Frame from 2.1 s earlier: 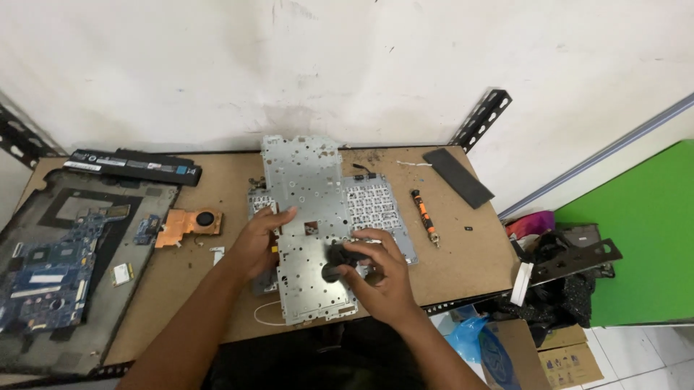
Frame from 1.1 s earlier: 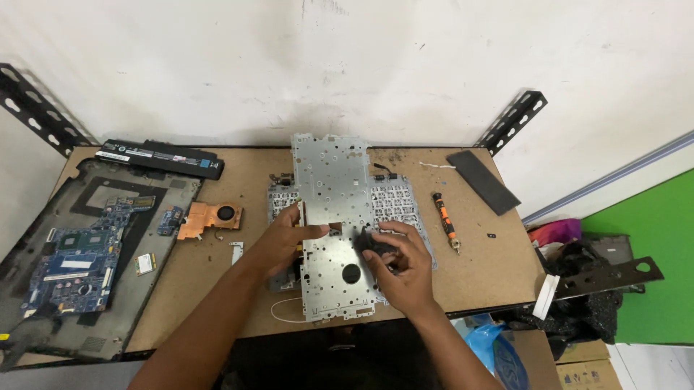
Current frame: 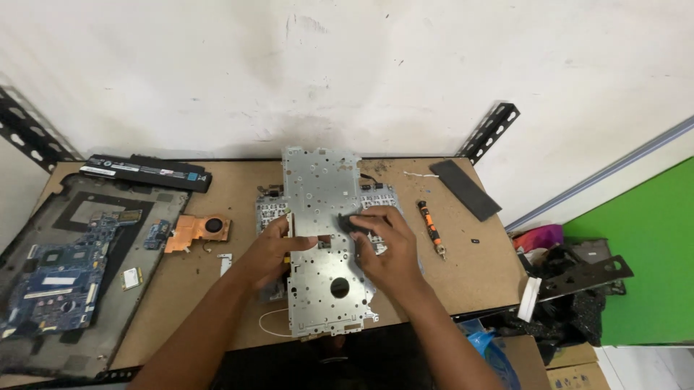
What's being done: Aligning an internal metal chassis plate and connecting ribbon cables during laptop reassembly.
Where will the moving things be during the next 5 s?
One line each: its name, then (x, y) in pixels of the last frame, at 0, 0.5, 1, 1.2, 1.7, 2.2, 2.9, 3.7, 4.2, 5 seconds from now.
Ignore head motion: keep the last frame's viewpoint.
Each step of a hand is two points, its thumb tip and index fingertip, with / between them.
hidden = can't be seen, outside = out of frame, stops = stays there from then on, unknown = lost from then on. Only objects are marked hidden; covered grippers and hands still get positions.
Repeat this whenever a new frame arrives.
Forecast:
perforated silver metal chassis plate: (325, 239) (327, 238) (322, 235) (316, 229) (322, 234) (325, 232) (325, 246) (325, 259) (327, 258) (334, 269)
small black crumpled wiping pad: (349, 224) (349, 222) (356, 231) (348, 249) (357, 253) (355, 252) (354, 273) (360, 189) (327, 215) (350, 196)
left hand: (314, 238)/(315, 226) (307, 237)/(309, 225) (313, 234)/(307, 215) (307, 230)/(305, 212) (313, 243)/(312, 222) (313, 255)/(310, 232) (311, 273)/(282, 246) (310, 280)/(298, 251) (314, 282)/(303, 254) (320, 289)/(320, 273)
right hand: (355, 232)/(350, 219) (349, 233)/(346, 219) (353, 245)/(352, 227) (346, 258)/(348, 241) (349, 262)/(357, 248) (354, 261)/(365, 253) (352, 283)/(366, 274) (348, 200)/(352, 186) (328, 220)/(328, 204) (339, 209)/(339, 195)

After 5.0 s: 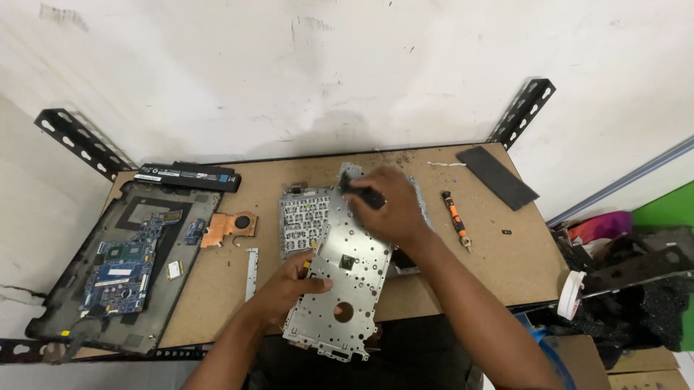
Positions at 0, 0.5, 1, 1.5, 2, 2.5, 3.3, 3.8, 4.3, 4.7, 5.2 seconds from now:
perforated silver metal chassis plate: (347, 263) (349, 266) (349, 259) (356, 226) (374, 216) (368, 210) (369, 205) (375, 198) (377, 196) (378, 194) (365, 203)
small black crumpled wiping pad: (359, 191) (372, 189) (390, 180) (421, 169) (451, 173) (446, 179) (451, 175) (457, 174) (457, 174) (456, 175) (444, 181)
left hand: (333, 282)/(334, 267) (331, 284)/(326, 261) (314, 266)/(329, 249) (266, 173)/(278, 190) (268, 213)/(272, 192) (302, 220)/(298, 204) (275, 207)/(288, 198) (267, 216)/(285, 210) (305, 244)/(306, 223) (306, 232)/(318, 235) (285, 225)/(292, 216)
right hand: (347, 204)/(349, 190) (357, 193)/(365, 181) (379, 192)/(391, 185) (407, 178)/(424, 172) (435, 177)/(454, 175) (432, 178)/(449, 178) (441, 171)/(457, 172) (446, 170)/(463, 174) (449, 169)/(465, 174) (448, 170)/(463, 174) (436, 179)/(452, 183)

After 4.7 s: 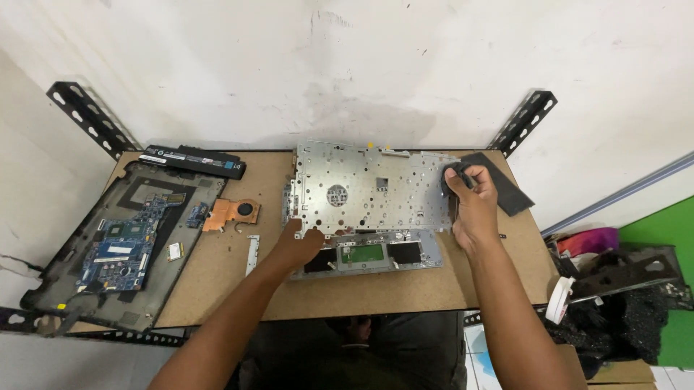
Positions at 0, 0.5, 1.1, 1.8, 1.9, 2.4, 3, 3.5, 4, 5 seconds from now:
perforated silver metal chassis plate: (377, 190) (367, 195) (363, 209) (357, 202) (354, 202) (356, 193) (356, 203) stops
small black crumpled wiping pad: (457, 173) (444, 179) (440, 191) (434, 182) (431, 180) stops
left hand: (303, 224)/(314, 228) (287, 211)/(294, 203) (273, 202)/(281, 185) (280, 196)/(281, 196) (283, 196)/(283, 194) (288, 191)/(280, 182) (289, 204)/(287, 194) stops
right hand: (449, 168)/(463, 173) (437, 177)/(452, 181) (429, 188)/(443, 190) (423, 183)/(437, 184) (419, 180)/(433, 180) (417, 173)/(431, 174) (418, 178)/(433, 183) stops

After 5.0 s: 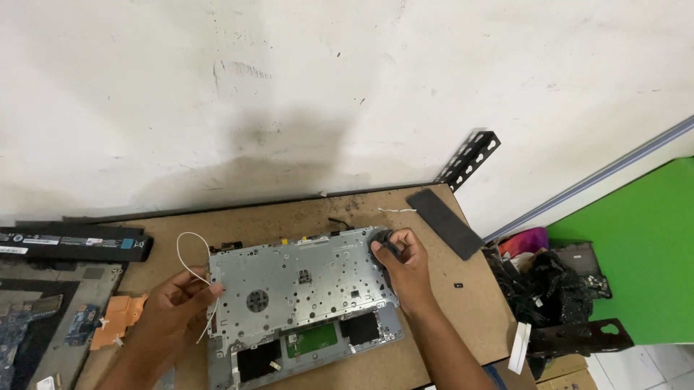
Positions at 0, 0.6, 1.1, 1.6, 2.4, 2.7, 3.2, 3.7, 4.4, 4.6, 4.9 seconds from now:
left hand: (217, 287)/(215, 275) (218, 288)/(216, 279) (220, 286)/(217, 280) (219, 287)/(215, 280) (218, 286)/(216, 279) (221, 285)/(221, 281) (218, 286)/(217, 276) (216, 285)/(214, 272) (218, 284)/(215, 276) (217, 283)/(215, 270) (219, 289)/(208, 261)
right hand: (375, 245)/(390, 249) (375, 245)/(388, 250) (375, 245)/(389, 250) (374, 245)/(389, 251) (374, 245)/(388, 251) (375, 244)/(388, 250) (373, 246)/(388, 252) (374, 246)/(388, 252) (371, 246)/(385, 252) (369, 245)/(383, 250) (361, 253)/(375, 252)

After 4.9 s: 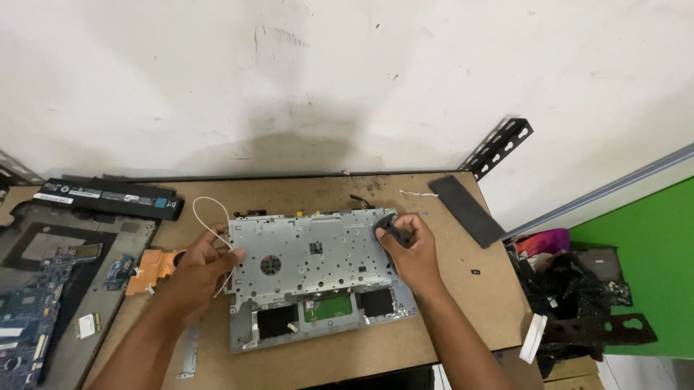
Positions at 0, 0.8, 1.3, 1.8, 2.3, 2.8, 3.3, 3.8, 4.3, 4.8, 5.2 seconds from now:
perforated silver metal chassis plate: (313, 253) (314, 256) (314, 254) (312, 255) (312, 256) (304, 262) (302, 266) (309, 264) stops
small black crumpled wiping pad: (391, 227) (387, 222) (390, 215) (392, 219) (389, 216) (388, 214) (389, 215) (394, 215) (392, 219) stops
left hand: (243, 253)/(233, 227) (239, 254)/(237, 230) (240, 251)/(237, 231) (239, 251)/(235, 230) (243, 254)/(235, 263) (212, 310)/(228, 262) (228, 268)/(201, 286) (236, 262)/(208, 273) (235, 257)/(206, 271) (236, 259)/(207, 271) (240, 254)/(208, 267)
right hand: (380, 231)/(394, 232) (373, 227)/(390, 224) (378, 221)/(394, 218) (380, 223)/(395, 221) (376, 219)/(392, 218) (372, 216)/(392, 220) (372, 215)/(394, 220) (378, 215)/(397, 217) (376, 220)/(394, 221) stops

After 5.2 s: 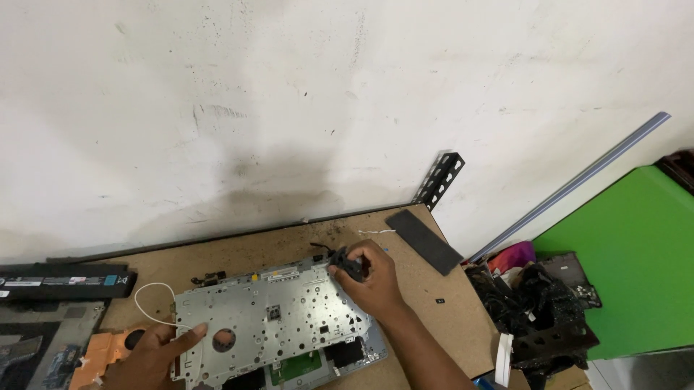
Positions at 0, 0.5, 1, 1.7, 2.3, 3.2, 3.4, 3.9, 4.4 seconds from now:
perforated silver metal chassis plate: (273, 320) (278, 317) (277, 318) (281, 315) (281, 315) (274, 307) (274, 299) (282, 297) (281, 302)
small black crumpled wiping pad: (346, 263) (357, 259) (360, 258) (388, 237) (406, 244) (396, 256) stops
left hand: (203, 319)/(168, 339) (209, 362)/(194, 327) (209, 321)/(173, 341) (214, 326)/(193, 345) (213, 322)/(197, 340) (208, 319)/(219, 319) (200, 321)/(216, 304) (196, 324)/(213, 307) (205, 321)/(221, 309)
right hand: (332, 267)/(350, 265) (341, 261)/(354, 258) (347, 259)/(358, 253) (374, 236)/(386, 235) (405, 246)/(405, 232) (386, 275)/(369, 269) (380, 296)/(366, 290) (321, 333)/(327, 333) (317, 331)/(324, 349)

